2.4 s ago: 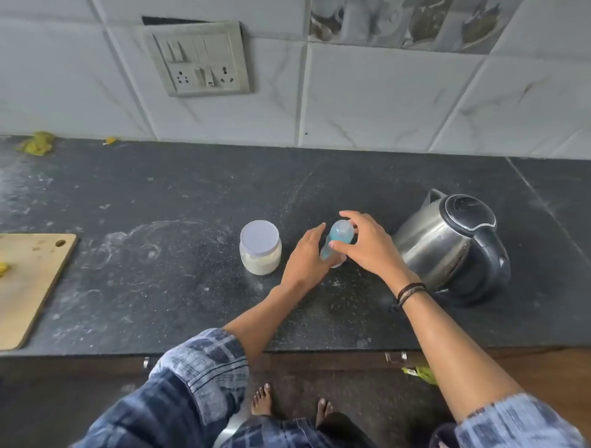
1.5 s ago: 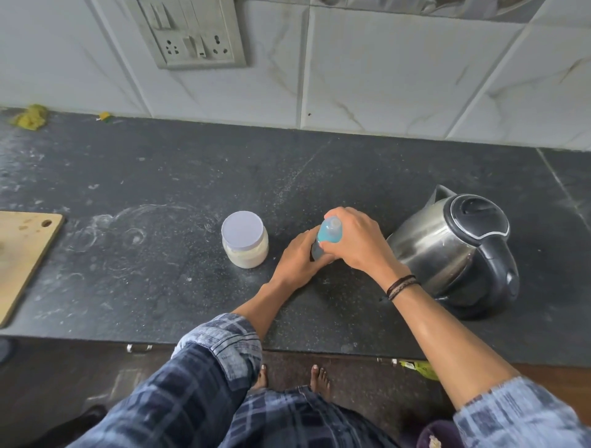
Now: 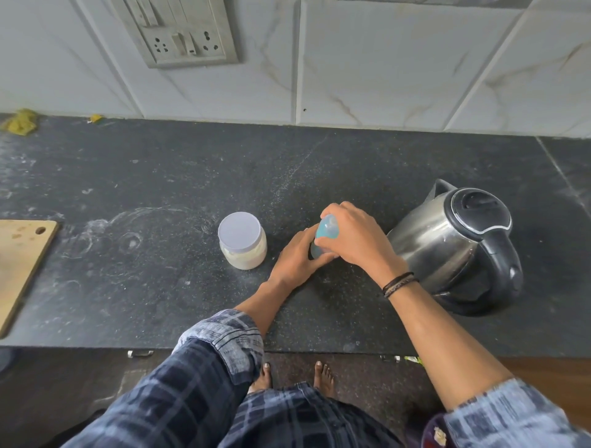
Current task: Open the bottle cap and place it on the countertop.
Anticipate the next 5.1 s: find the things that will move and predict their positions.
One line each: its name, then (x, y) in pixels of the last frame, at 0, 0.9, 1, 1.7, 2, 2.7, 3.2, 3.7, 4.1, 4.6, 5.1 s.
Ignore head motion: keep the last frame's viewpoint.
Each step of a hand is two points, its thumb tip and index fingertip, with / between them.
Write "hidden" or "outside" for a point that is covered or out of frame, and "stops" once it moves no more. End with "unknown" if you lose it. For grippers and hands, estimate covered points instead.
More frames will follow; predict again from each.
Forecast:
right hand: (318, 238)/(324, 217) (322, 242)/(318, 217) (313, 246)/(315, 214) (312, 240)/(317, 211) (313, 244)/(315, 210) (317, 240)/(319, 211) (313, 240)/(316, 205) (319, 246)/(312, 214) stops

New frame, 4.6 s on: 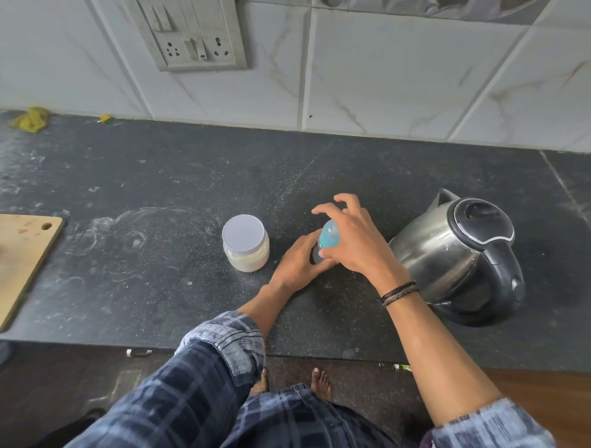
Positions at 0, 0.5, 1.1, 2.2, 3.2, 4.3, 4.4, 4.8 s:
blue translucent bottle cap: (331, 235) (329, 236) (330, 234) (328, 234) (363, 227) (350, 236) (351, 236) (359, 237)
left hand: (336, 256)/(331, 234) (336, 258)/(330, 233) (337, 256)/(331, 233) (335, 257)/(330, 234) (338, 261)/(328, 231) (340, 259)/(328, 232) (340, 261)/(329, 233) (332, 273)/(313, 240)
right hand: (323, 251)/(316, 215) (328, 249)/(318, 218) (329, 248)/(322, 212) (325, 247)/(321, 219) (351, 239)/(361, 215) (353, 250)/(349, 224) (356, 248)/(351, 222) (360, 246)/(354, 222)

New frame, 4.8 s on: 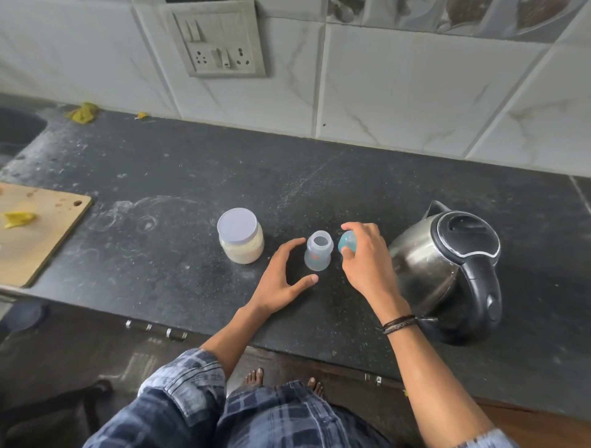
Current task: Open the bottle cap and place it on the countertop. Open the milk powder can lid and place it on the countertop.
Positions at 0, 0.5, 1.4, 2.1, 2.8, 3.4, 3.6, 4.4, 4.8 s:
left hand: (317, 274)/(304, 240) (264, 275)/(238, 252) (258, 250)/(235, 216) (254, 254)/(231, 214) stops
right hand: (348, 251)/(344, 227) (313, 244)/(311, 236) (217, 239)/(246, 209) (221, 241)/(243, 216) (224, 243)/(233, 199) (231, 241)/(226, 203) (228, 241)/(226, 204) (222, 239)/(220, 202) (223, 239)/(226, 205)

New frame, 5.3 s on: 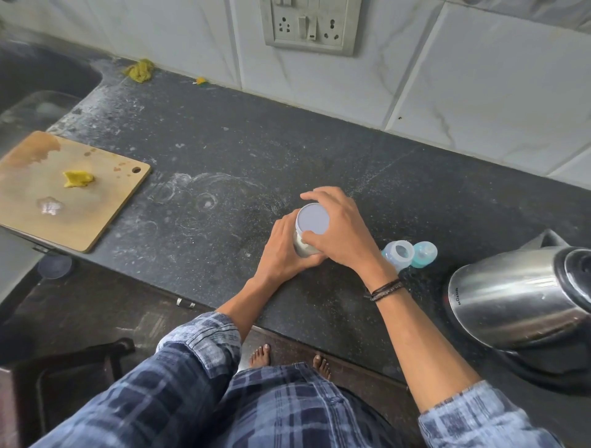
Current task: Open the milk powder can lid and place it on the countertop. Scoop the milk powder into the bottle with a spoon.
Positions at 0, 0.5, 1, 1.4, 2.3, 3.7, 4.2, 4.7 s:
round lavender jar lid: (312, 219) (313, 220) (312, 221) (312, 220) (345, 214) (331, 292) stops
right hand: (307, 233)/(304, 197) (305, 237)/(308, 197) (302, 240)/(304, 195) (307, 238)/(303, 194) (334, 209)/(356, 178) (332, 275)/(336, 257) (327, 214)/(316, 210) (333, 215)/(322, 214)

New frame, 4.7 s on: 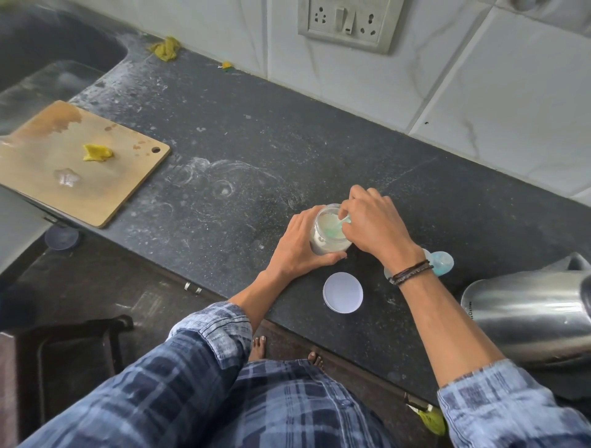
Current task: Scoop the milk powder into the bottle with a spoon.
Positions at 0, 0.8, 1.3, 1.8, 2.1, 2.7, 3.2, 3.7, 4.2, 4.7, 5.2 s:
small mint-green scoop spoon: (338, 224) (344, 227) (341, 226) (341, 221) (341, 218) (343, 229) (338, 227) (347, 229) stops
right hand: (353, 216)/(342, 213) (348, 218)/(338, 221) (342, 221)/(344, 224) (349, 214)/(347, 224) (357, 207)/(349, 212) (354, 226)/(351, 226) (346, 227)/(343, 227) (362, 228)/(359, 224) (362, 231)/(363, 227) stops

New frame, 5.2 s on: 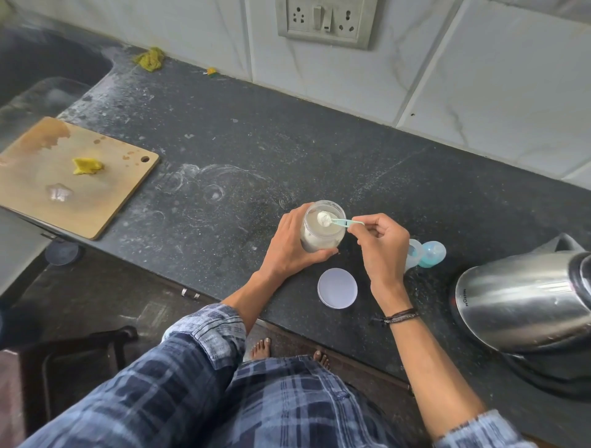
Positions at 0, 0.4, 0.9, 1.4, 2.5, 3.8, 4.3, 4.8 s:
small mint-green scoop spoon: (338, 222) (345, 220) (386, 226) (438, 253) (425, 256) (422, 256) (421, 256) (427, 257)
left hand: (336, 252)/(317, 207) (337, 251)/(318, 207) (334, 244)/(305, 202) (394, 273)/(393, 241) (418, 270)/(407, 239) stops
right hand: (352, 227)/(353, 223) (363, 228)/(362, 226) (404, 238)/(405, 235) (459, 269)/(460, 262) (436, 270)/(438, 261) (432, 275)/(430, 269) (428, 277)/(428, 273) (438, 274)/(438, 271)

